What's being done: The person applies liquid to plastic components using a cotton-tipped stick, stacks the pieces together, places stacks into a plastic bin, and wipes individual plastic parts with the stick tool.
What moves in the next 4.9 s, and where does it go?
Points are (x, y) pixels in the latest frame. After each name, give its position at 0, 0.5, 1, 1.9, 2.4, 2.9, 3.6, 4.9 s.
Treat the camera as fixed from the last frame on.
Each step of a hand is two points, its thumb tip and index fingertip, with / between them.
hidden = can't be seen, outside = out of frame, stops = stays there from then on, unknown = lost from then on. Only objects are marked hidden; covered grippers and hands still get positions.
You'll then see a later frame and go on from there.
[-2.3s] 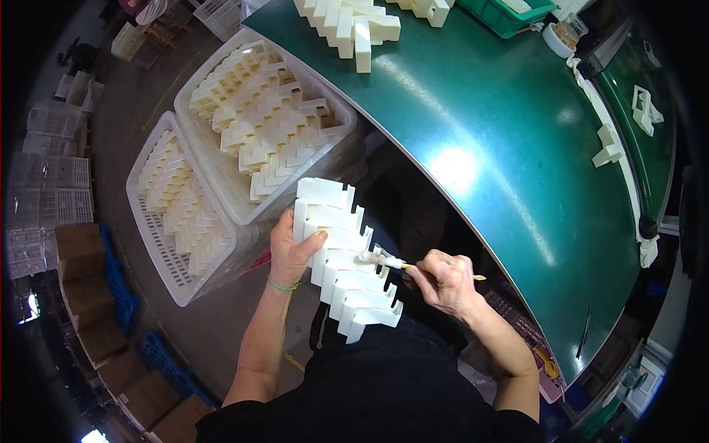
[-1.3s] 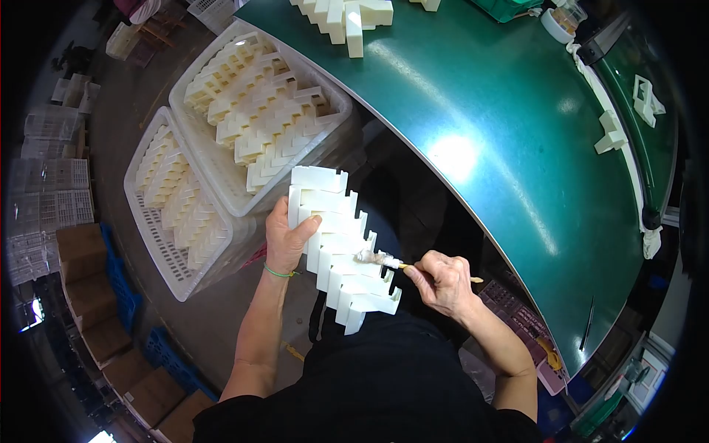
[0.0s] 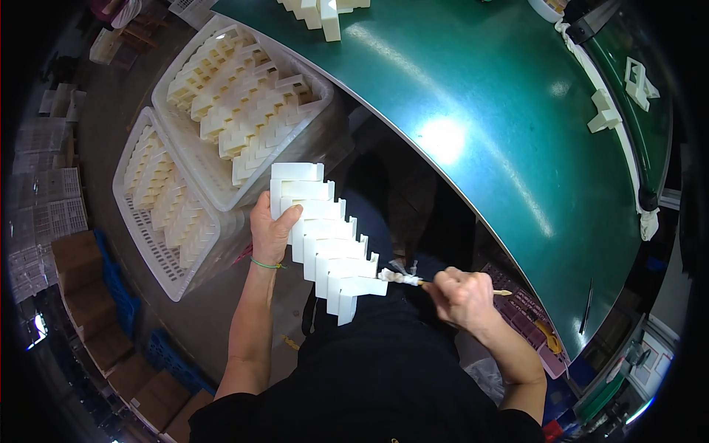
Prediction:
stack of white plastic corner pieces: (323, 240) (318, 243) (314, 246) (328, 245) (330, 247) (336, 249) (319, 245) (355, 236)
cotton-tipped wooden stick: (441, 286) (423, 301) (417, 276) (412, 258) (413, 224) (393, 199) (411, 288) (564, 216)
left hand: (299, 207)/(290, 196) (286, 212)/(280, 196) (278, 220)/(268, 195) (296, 225)/(287, 195) (299, 226)/(289, 194) (309, 233)/(298, 200) (287, 211)/(282, 197) (345, 202)/(333, 185)
right hand: (428, 288)/(443, 292) (409, 298)/(421, 303) (412, 271)/(423, 279) (399, 252)/(411, 260) (407, 218)/(419, 231) (387, 193)/(402, 204) (397, 284)/(410, 286) (564, 213)/(573, 214)

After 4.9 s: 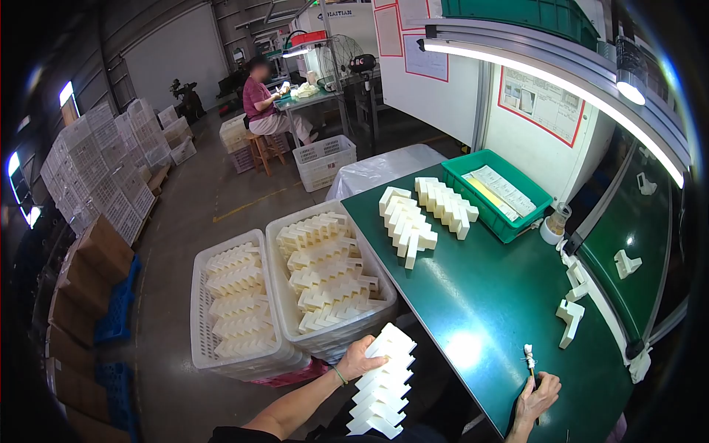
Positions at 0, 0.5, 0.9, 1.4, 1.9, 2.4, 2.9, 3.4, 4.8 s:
stack of white plastic corner pieces: (383, 382) (389, 383) (394, 388) (380, 387) (356, 381) (334, 374) (356, 356) (362, 355) (391, 386)
left hand: (386, 359)/(381, 350) (387, 359)/(385, 347) (400, 361)/(404, 349) (379, 360)/(377, 350) (346, 355)/(342, 349) (309, 353)/(302, 351) (328, 344)/(319, 334) (332, 333)/(326, 326) (400, 357)/(400, 348)
right hand: (534, 381)/(541, 379) (504, 407)/(516, 400) (465, 442)/(471, 441) (428, 432)/(432, 428) (368, 437)/(372, 421) (350, 418)/(364, 399) (375, 403)/(397, 384) (370, 418)/(387, 390) outside

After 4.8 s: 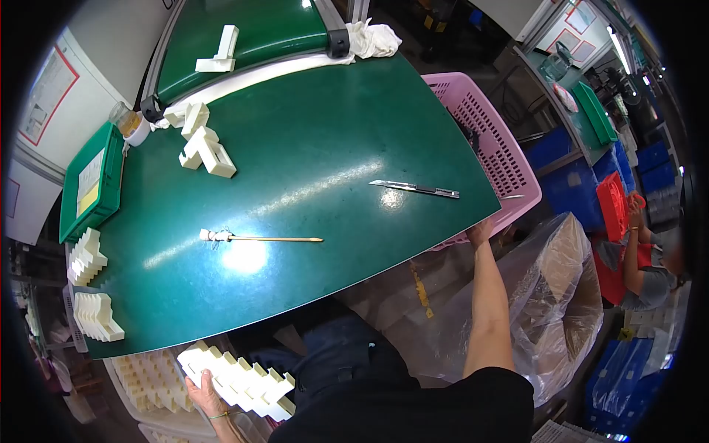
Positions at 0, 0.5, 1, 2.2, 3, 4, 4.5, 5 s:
stack of white plastic corner pieces: (238, 381) (239, 382) (244, 378) (245, 379) (243, 384) (235, 439) (147, 402) (133, 382)
yellow-handled tool: hidden (420, 291) hidden (484, 256) hidden hidden hidden hidden
left hand: (204, 370)/(196, 367) (206, 373)/(196, 367) (215, 361)/(208, 361) (211, 360)/(205, 359) (211, 377)/(209, 381) outside (157, 418)/(157, 421) (143, 396)/(143, 397)
right hand: (465, 216)/(470, 210) (407, 302)/(409, 287) (317, 304)/(317, 293) (471, 250)/(471, 243) (460, 181)/(461, 177) outside/(257, 421) (155, 388)/(136, 372) (131, 368)/(118, 354)

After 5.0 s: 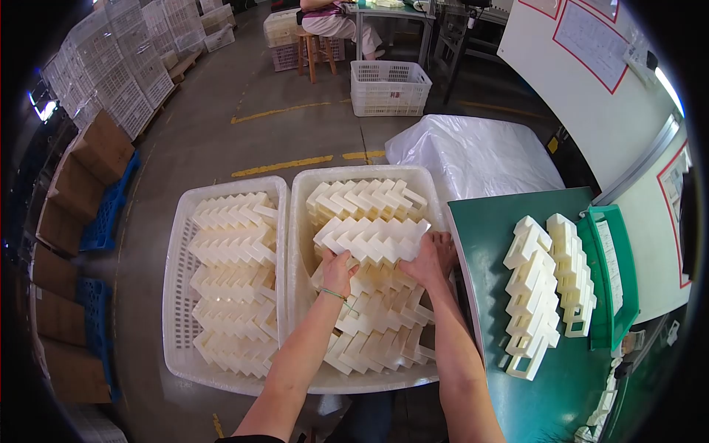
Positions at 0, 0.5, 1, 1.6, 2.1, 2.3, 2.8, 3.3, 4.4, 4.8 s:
stack of white plastic corner pieces: (371, 238) (367, 231) (368, 229) (392, 258) hidden hidden hidden hidden hidden hidden
white L-shaped plastic piece: outside outside outside outside outside (583, 441) outside outside outside outside
white L-shaped plastic piece: (602, 408) (602, 408) (602, 408) (602, 408) (602, 408) (602, 408) (602, 408) (603, 409) (579, 428) (579, 428)
left hand: (348, 252)/(340, 239) (349, 248)/(342, 240) (347, 246)/(332, 247) (367, 278)/(359, 271) (506, 432)/(507, 430) outside outside outside outside outside
right hand: (404, 264)/(424, 241) (401, 244)/(419, 227) (400, 256)/(421, 224) outside/(429, 441) outside outside outside (590, 426)/(607, 417) outside outside

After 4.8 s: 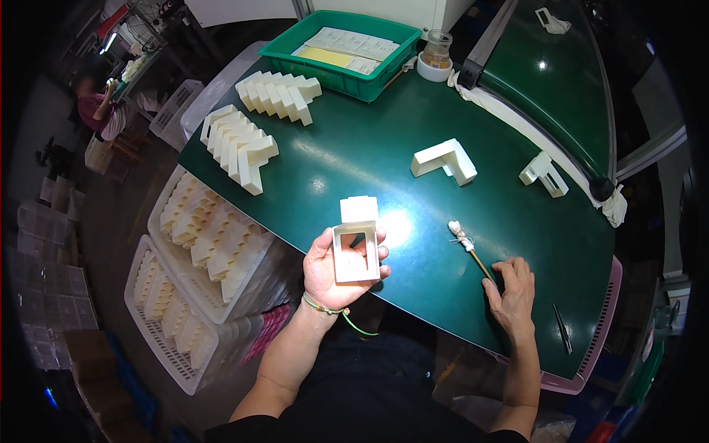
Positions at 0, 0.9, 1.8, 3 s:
cotton-tipped wooden stick: (483, 269) (438, 276) (437, 260) (407, 264)
white L-shaped plastic piece: (357, 240) (369, 244) (367, 259) (373, 271)
left hand: (326, 228)/(367, 216) (395, 279)/(358, 236) (363, 295)/(353, 250) (375, 301)/(375, 252)
right hand: (488, 283)/(498, 269) (437, 280)/(440, 274) (438, 264)/(440, 265) (411, 270)/(418, 273)

